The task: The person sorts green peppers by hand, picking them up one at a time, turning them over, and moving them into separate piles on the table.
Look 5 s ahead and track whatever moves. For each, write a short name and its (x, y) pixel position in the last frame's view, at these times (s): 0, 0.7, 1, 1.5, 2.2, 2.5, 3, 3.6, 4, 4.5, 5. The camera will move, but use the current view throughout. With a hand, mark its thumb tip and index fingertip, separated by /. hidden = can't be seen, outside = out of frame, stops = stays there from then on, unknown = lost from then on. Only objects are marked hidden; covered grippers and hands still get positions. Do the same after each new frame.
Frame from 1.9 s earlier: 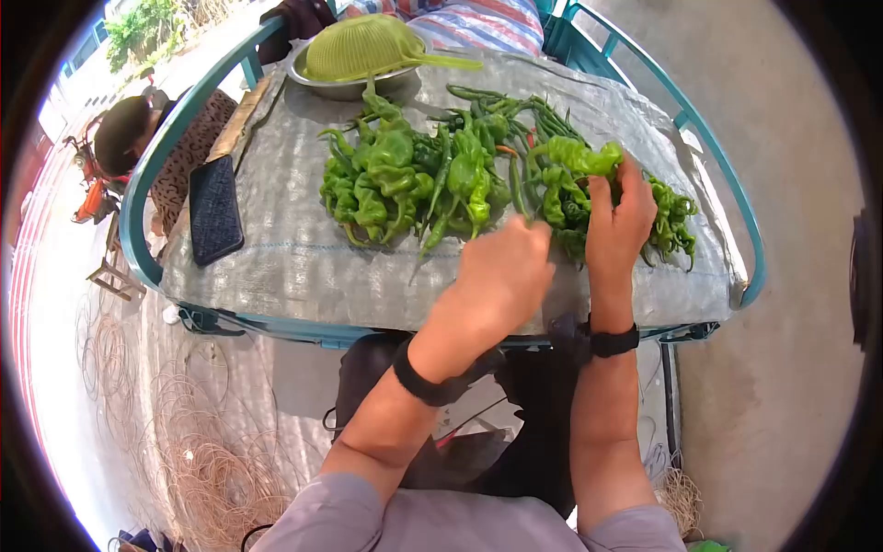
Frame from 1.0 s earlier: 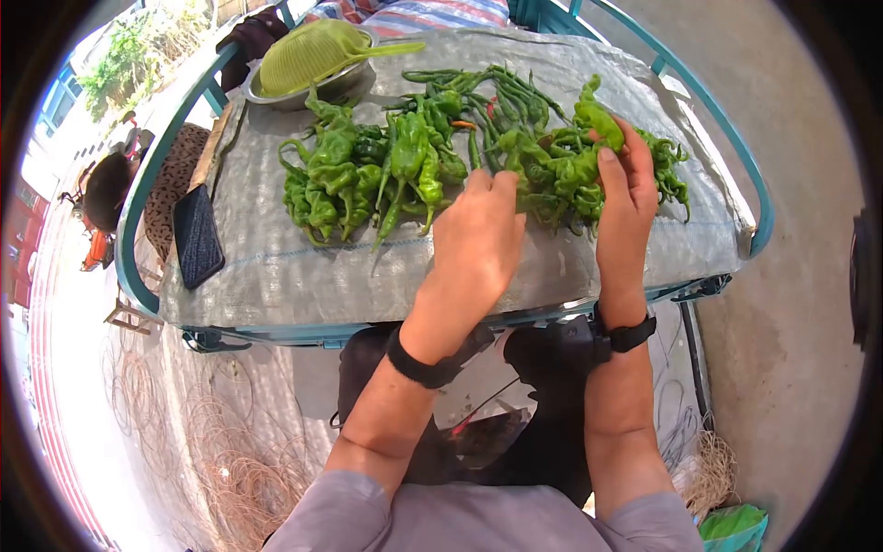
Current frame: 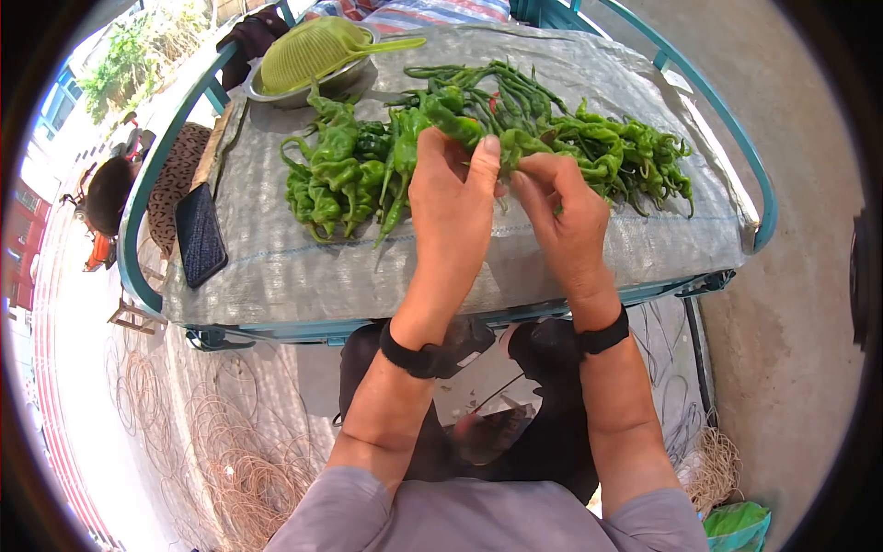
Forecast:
curled green pepper: (453, 121) (591, 131) hidden hidden hidden hidden hidden hidden hidden hidden hidden
stout green pepper: hidden hidden hidden (455, 114) (581, 112) (575, 128) (560, 128) (560, 128) hidden hidden hidden
tapered light green pepper: hidden hidden hidden hidden (421, 144) (424, 146) (415, 157) (476, 122) (502, 117) (587, 135) (581, 141)
left hand: (492, 135)/(476, 141) (413, 176)/(394, 137) (403, 171)/(395, 134) (460, 151)/(448, 118) (449, 198)/(429, 160) (453, 203)/(430, 158) (414, 152)/(388, 135) (451, 143)/(420, 122) (512, 163)/(494, 125) (376, 142)/(364, 113) (395, 142)/(388, 115)
right hand: (513, 178)/(524, 164) (603, 148)/(606, 140) (575, 151)/(574, 138) (480, 185)/(496, 122) (580, 142)/(600, 112) (589, 157)/(582, 134) (538, 160)/(530, 144) (452, 200)/(475, 143) (488, 176)/(515, 131) (593, 149)/(607, 122) (454, 181)/(460, 162)

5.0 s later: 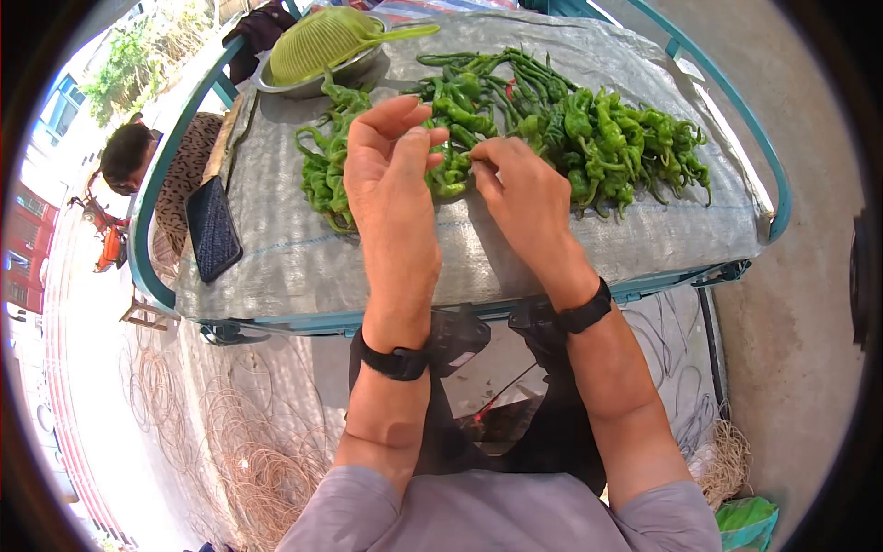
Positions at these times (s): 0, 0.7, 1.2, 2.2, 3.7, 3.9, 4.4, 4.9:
smooth dark green pepper: hidden (451, 113) (622, 91) (556, 103) hidden hidden hidden hidden
left hand: (420, 127)/(411, 100) (463, 118)/(451, 113) (419, 118)/(402, 97) (389, 123)/(384, 102) (385, 127)/(386, 105) unknown
right hand: (476, 167)/(482, 148) (517, 170)/(531, 124) (612, 117)/(632, 96) (496, 144)/(478, 114) (588, 109)/(603, 102) (555, 103)/(569, 96) (504, 164)/(523, 160) (506, 148)/(520, 153)

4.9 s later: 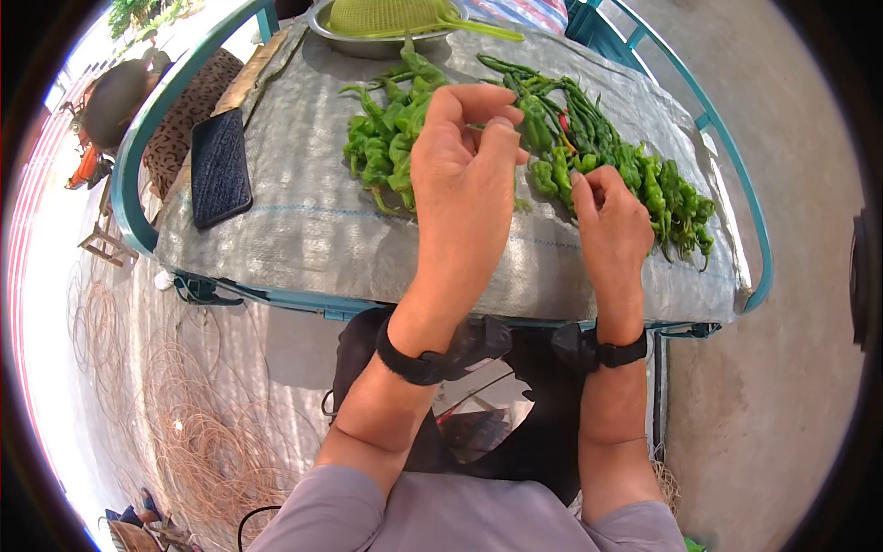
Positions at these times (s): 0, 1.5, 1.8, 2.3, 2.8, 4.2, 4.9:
large broad green pepper: hidden (591, 131) (591, 165) (558, 197) (547, 205) stops
large curved green pepper: hidden hidden hidden hidden hidden (667, 160) (606, 159)
thin green chili: hidden hidden hidden hidden (537, 152) (570, 177) hidden
left hand: (505, 121)/(509, 98) (634, 188)/(587, 158) (557, 182)/(522, 130) (510, 208)/(515, 194) (542, 162)/(536, 144) (554, 150)/(545, 134) (573, 211)/(585, 188)
right hand: (578, 181)/(586, 189) (582, 198)/(568, 183) (595, 209)/(592, 220) (568, 242)/(588, 249) (576, 241)/(584, 235) (647, 190)/(626, 196) (636, 192)/(640, 207)

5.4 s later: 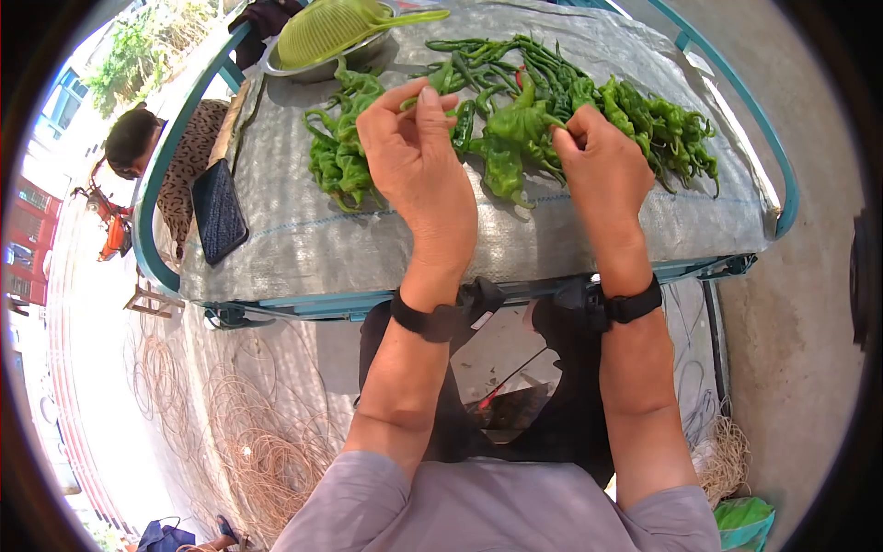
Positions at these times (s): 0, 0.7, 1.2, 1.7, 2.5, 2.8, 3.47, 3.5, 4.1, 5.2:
long slender green chili: hidden (424, 160) hidden hidden (468, 72) (519, 67) (551, 91) (555, 84) (562, 93) hidden
slender green chili: hidden hidden hidden hidden (455, 62) (438, 63) (545, 102) (543, 102) (547, 109) hidden
twisted dark green pepper: hidden hidden hidden hidden hidden hidden (452, 125) (452, 125) (452, 125) (564, 59)
left hand: (427, 92)/(425, 85) (557, 137)/(555, 109) (460, 163)/(459, 149) (447, 154)/(451, 135) (456, 111)/(458, 100) (462, 112)/(451, 104) (550, 147)/(532, 122) (551, 149)/(535, 122) (466, 179)/(457, 170) (542, 151)/(528, 141)
right hand: (560, 130)/(575, 141) (546, 132)/(551, 95) (556, 130)/(556, 109) (551, 129)/(545, 113) (470, 170)/(484, 175) (516, 140)/(516, 151) (555, 119)/(550, 127) (557, 118)/(550, 125) (571, 122)/(586, 93) (553, 113)/(558, 106)

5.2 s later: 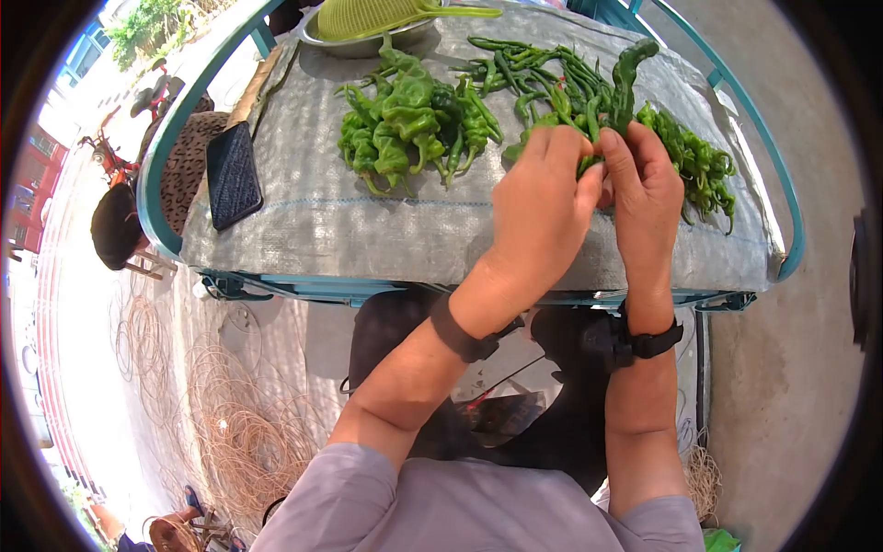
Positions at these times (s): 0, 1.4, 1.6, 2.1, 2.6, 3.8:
twisted dark green pepper: (625, 83) (601, 94) hidden hidden hidden hidden
crinkled bright green pepper: hidden (547, 109) (556, 97) (514, 101) (595, 105) (624, 114)
left hand: (588, 166)/(578, 154) (559, 140)/(551, 137) (582, 163)/(575, 154) (532, 120)/(525, 117) (484, 142)/(478, 121) (503, 124)/(469, 98)
right hand: (606, 132)/(607, 125) (577, 131)/(588, 109) (596, 133)/(603, 111) (564, 163)/(563, 132) (636, 136)/(644, 124) (634, 143)/(630, 128)

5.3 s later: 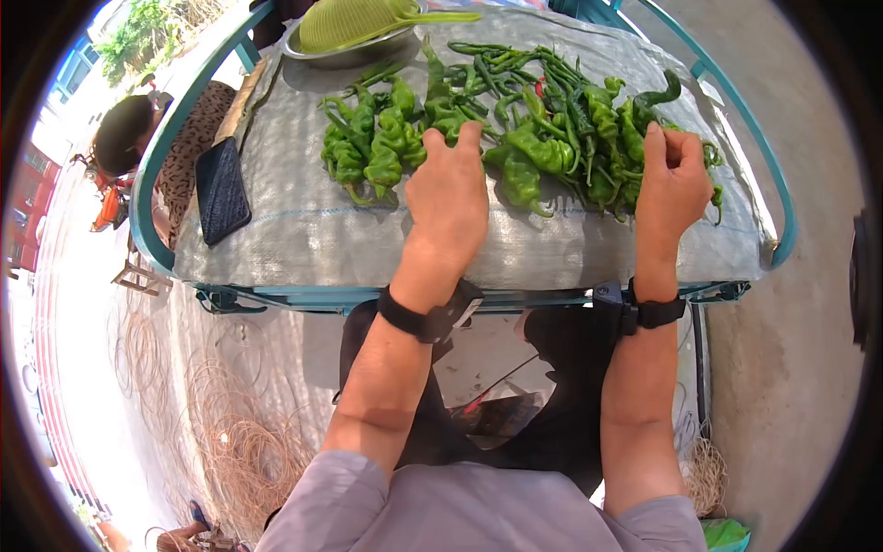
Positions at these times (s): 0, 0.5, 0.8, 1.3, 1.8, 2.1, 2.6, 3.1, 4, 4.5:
hooked dark green pepper: (655, 98) (622, 95) stops
large long wrinkled pepper: (440, 99) (465, 93) (426, 74) (524, 110) (561, 133) (560, 140) stops
left hand: (476, 168)/(472, 132) (488, 118)/(447, 106) (410, 83)/(427, 88) (498, 101)/(514, 111) (565, 141)/(532, 144) (526, 139)/(507, 125) (502, 139)/(479, 134) (489, 141)/(471, 143) (472, 109)/(457, 102) (500, 145)/(499, 127)
right hand: (649, 126)/(658, 139) (673, 123)/(676, 118) (669, 297)/(566, 196) (709, 482)/(507, 481) (711, 508)/(608, 493) (656, 496)/(625, 456) (477, 357)/(503, 343) (473, 321)/(488, 306) (474, 287)/(503, 285) (471, 286)/(498, 286)

